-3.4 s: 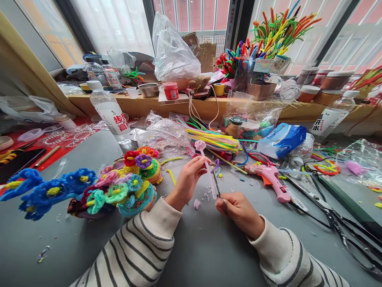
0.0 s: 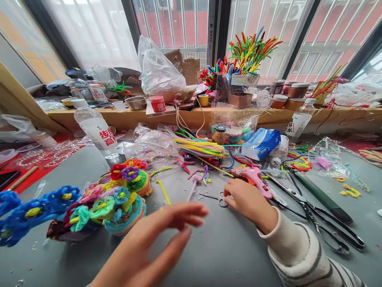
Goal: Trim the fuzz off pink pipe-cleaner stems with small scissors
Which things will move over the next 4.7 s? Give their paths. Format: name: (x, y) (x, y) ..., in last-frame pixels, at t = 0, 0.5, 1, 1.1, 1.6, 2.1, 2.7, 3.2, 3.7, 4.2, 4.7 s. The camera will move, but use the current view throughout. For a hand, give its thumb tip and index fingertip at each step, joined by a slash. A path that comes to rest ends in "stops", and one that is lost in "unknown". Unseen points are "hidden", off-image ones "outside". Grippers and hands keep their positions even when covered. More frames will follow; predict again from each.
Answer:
pink pipe-cleaner flower with stem: (193, 187) (189, 197) (194, 180) (194, 180) (191, 178) (191, 178) (199, 183) (201, 185) stops
small metal scissors: (216, 199) (216, 199) (216, 198) (217, 200) (217, 188) (214, 187) (216, 186) (213, 187) (215, 188) (209, 195) (206, 207)
left hand: (184, 225)/(188, 209) (193, 183)/(190, 189) (199, 170)/(200, 169) (196, 167)/(200, 166) (192, 164)/(195, 165) (191, 163)/(194, 162) (199, 169)/(197, 169) (201, 170)/(202, 170) (202, 171)/(202, 173) stops
right hand: (227, 197)/(227, 198) (226, 201)/(224, 198) (230, 200)/(227, 197) (231, 201)/(227, 199) (220, 195)/(220, 197) (209, 194)/(203, 200) (205, 195)/(203, 199) (203, 197)/(201, 202) (204, 198)/(202, 202) (208, 200)/(198, 219) (204, 215)/(197, 234)

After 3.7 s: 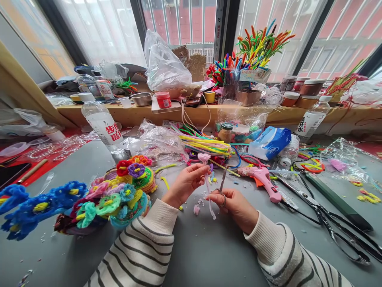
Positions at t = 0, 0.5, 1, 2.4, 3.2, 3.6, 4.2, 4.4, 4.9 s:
small metal scissors: (221, 187) (216, 194) (212, 206) (210, 202) (214, 205) (212, 204) (212, 201) (214, 202) (214, 204)
right hand: (210, 196)/(207, 201) (215, 200)/(203, 218) (211, 215)/(202, 234) (206, 213)/(216, 233) (217, 216)/(207, 235) (213, 215)/(210, 234) (209, 209)/(215, 234) (213, 213)/(212, 235) (214, 215)/(211, 234)

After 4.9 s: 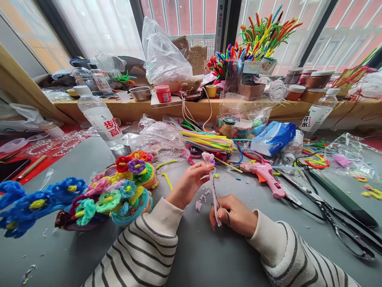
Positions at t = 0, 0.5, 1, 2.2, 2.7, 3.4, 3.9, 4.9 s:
small metal scissors: (217, 200) (215, 199) (217, 195) (216, 197) (225, 190) (218, 200) (218, 198) (218, 202)
left hand: (212, 167)/(205, 173) (211, 167)/(206, 171) (208, 164)/(206, 165) (211, 166)/(206, 171) (210, 163)/(210, 165) (210, 163)/(213, 163) (213, 166)/(213, 169) (213, 166)/(214, 168)
right hand: (217, 211)/(213, 229) (210, 208)/(217, 227) (215, 204)/(215, 225) (211, 204)/(220, 227) (211, 200)/(210, 211) (219, 207)/(212, 225) (217, 207)/(215, 227) (218, 210)/(213, 228)

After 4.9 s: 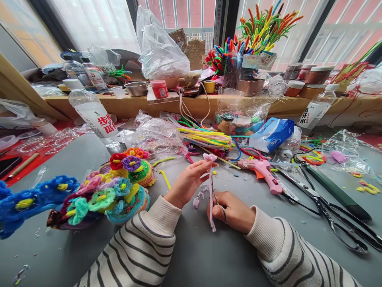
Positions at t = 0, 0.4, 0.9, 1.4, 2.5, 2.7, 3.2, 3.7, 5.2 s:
left hand: (211, 164)/(211, 166) (211, 163)/(212, 166) (209, 161)/(209, 163) (212, 164)/(213, 168) (218, 183)/(214, 190) (220, 184)/(215, 191) (221, 185)/(213, 192) (219, 185)/(214, 193) (219, 184)/(209, 192)
right hand: (215, 208)/(210, 225) (210, 206)/(214, 225) (208, 206)/(216, 227) (214, 206)/(214, 226) (216, 200)/(214, 222) (221, 197)/(212, 223) (220, 201)/(218, 224) (221, 200)/(218, 224) (216, 203)/(222, 224)

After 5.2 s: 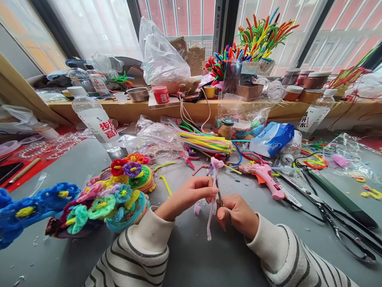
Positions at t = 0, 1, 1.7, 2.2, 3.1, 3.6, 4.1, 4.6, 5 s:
pink pipe-cleaner flower with stem: (214, 196) (214, 199) (215, 199) (213, 196) (215, 196) (215, 196) (214, 191) (208, 169) (201, 166)
small metal scissors: (220, 202) (220, 200) (221, 199) (220, 196) (220, 200) (220, 199) (224, 192) (231, 193) (216, 210)
left hand: (221, 191)/(211, 199) (221, 193)/(213, 201) (222, 194)/(212, 202) (220, 188)/(210, 196) (221, 190)/(211, 199) (221, 191)/(212, 199) (218, 185)/(213, 195) (211, 174)/(211, 177) (204, 168)/(204, 168)
right hand: (217, 211)/(224, 232) (216, 208)/(225, 231) (217, 206)/(222, 228) (223, 208)/(218, 231) (218, 209)/(222, 233) (221, 210)/(218, 231) (216, 201)/(222, 227) (213, 199)/(209, 211) (228, 230)/(209, 254)

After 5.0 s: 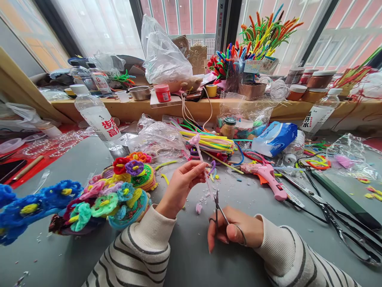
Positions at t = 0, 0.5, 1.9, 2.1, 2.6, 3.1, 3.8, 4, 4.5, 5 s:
right hand: (231, 230)/(211, 253) (227, 230)/(216, 258) (226, 223)/(224, 255) (219, 222)/(225, 252) (219, 223)/(225, 251) (216, 225)/(230, 248) (212, 224)/(229, 248) (212, 225)/(231, 251) (217, 223)/(226, 249) (213, 224)/(228, 250)

